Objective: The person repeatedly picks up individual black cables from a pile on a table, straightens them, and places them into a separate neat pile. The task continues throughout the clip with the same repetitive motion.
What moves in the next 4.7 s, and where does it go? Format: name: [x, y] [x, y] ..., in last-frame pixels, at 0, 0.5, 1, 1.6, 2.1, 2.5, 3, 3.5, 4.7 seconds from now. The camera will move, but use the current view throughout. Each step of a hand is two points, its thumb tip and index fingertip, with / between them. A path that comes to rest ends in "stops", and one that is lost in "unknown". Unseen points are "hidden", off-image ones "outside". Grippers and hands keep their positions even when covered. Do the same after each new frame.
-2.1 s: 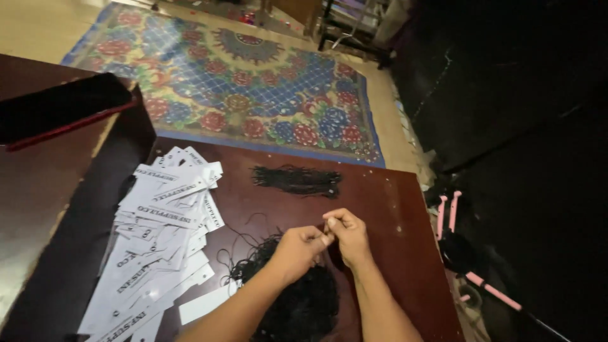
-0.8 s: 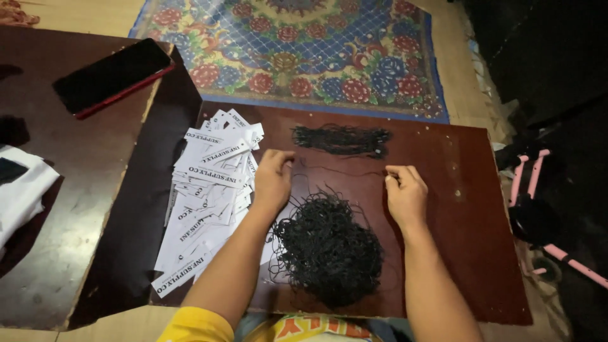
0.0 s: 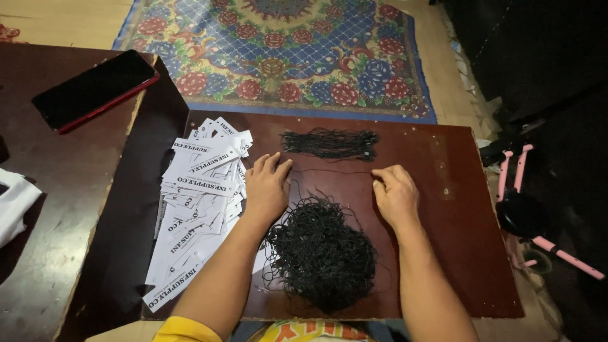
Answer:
thin black cable: [333, 171] [330, 172] [331, 163] [331, 160] [330, 158] [329, 159] hidden hidden hidden
left hand: [287, 180]/[290, 163] [284, 183]/[290, 167] [300, 179]/[286, 160] [302, 179]/[285, 157] [302, 179]/[286, 157] [302, 180]/[286, 157] [294, 174]/[293, 158] [321, 220]/[318, 211] [326, 218]/[329, 207]
right hand: [378, 183]/[374, 174] [377, 183]/[373, 176] [370, 183]/[372, 170] [366, 183]/[371, 168] [366, 183]/[372, 165] [365, 184]/[372, 166] [331, 206]/[324, 202] [342, 215]/[343, 215] [356, 195]/[356, 189]

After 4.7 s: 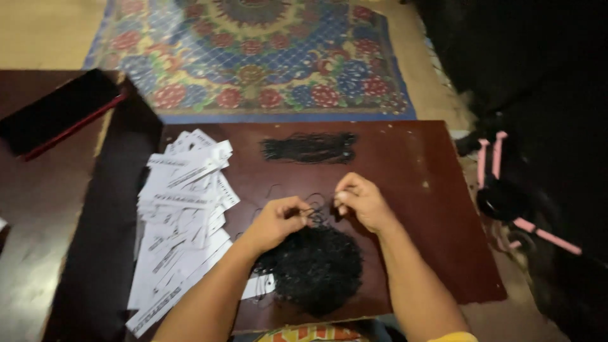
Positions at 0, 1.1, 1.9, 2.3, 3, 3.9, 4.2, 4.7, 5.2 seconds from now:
thin black cable: [321, 201] [324, 215] [316, 197] [316, 188] [307, 176] [313, 175] [315, 173] [316, 173] [311, 167]
left hand: [309, 221]/[312, 210] [322, 236]/[325, 199] [316, 215]/[310, 175] [286, 195]/[288, 199] [259, 179]/[257, 167] [284, 192]/[273, 172] [270, 188]/[266, 167] [273, 194]/[280, 183] [281, 188]/[268, 170]
right hand: [337, 195]/[337, 190] [328, 201]/[326, 196] [331, 197]/[325, 191] [354, 173]/[352, 170] [353, 178]/[347, 170] [355, 182]/[351, 175] [364, 178]/[359, 170] [364, 181]/[356, 174] [351, 182]/[352, 172]

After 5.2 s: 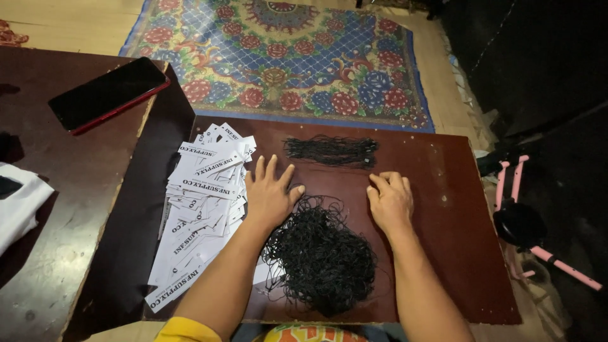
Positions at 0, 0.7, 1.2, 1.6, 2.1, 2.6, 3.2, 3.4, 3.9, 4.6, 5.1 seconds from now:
thin black cable: hidden hidden hidden hidden hidden hidden [334, 220] [336, 218] [347, 189] [329, 181] [331, 181]
left hand: [302, 187]/[291, 168] [306, 189]/[292, 164] [302, 186]/[301, 162] [314, 193]/[313, 171] [331, 218]/[334, 200] [327, 217]/[328, 201] [338, 226]/[340, 184] [338, 230]/[343, 196] [314, 194]/[316, 195] [275, 175]/[277, 169] [295, 189]/[292, 170]
right hand: [370, 189]/[372, 179] [361, 190]/[371, 174] [366, 188]/[371, 172] [346, 200]/[340, 195] [341, 228]/[339, 224] [338, 228]/[343, 228] [334, 229]/[329, 217] [343, 217]/[338, 207] [388, 179]/[388, 171] [384, 183]/[380, 178] [377, 193]/[370, 187]

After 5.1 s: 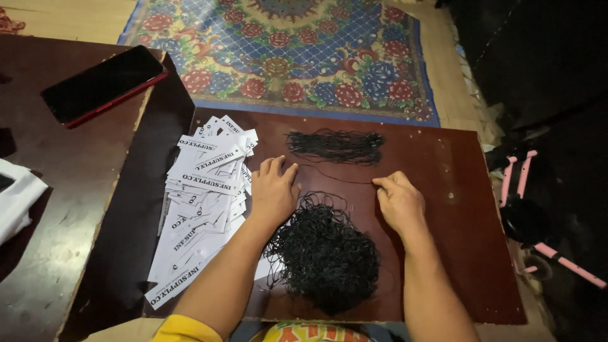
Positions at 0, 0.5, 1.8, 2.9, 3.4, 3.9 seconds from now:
thin black cable: [334, 178] [335, 163] hidden hidden hidden hidden
left hand: [298, 186]/[295, 167] [307, 182]/[294, 158] [316, 185]/[316, 176] [339, 216]/[342, 196] [340, 222]/[340, 201] [348, 236]/[355, 198]
right hand: [382, 191]/[375, 184] [370, 186]/[379, 170] [346, 219]/[338, 213] [351, 223]/[342, 222] [353, 214]/[346, 211] [350, 207]/[346, 206]

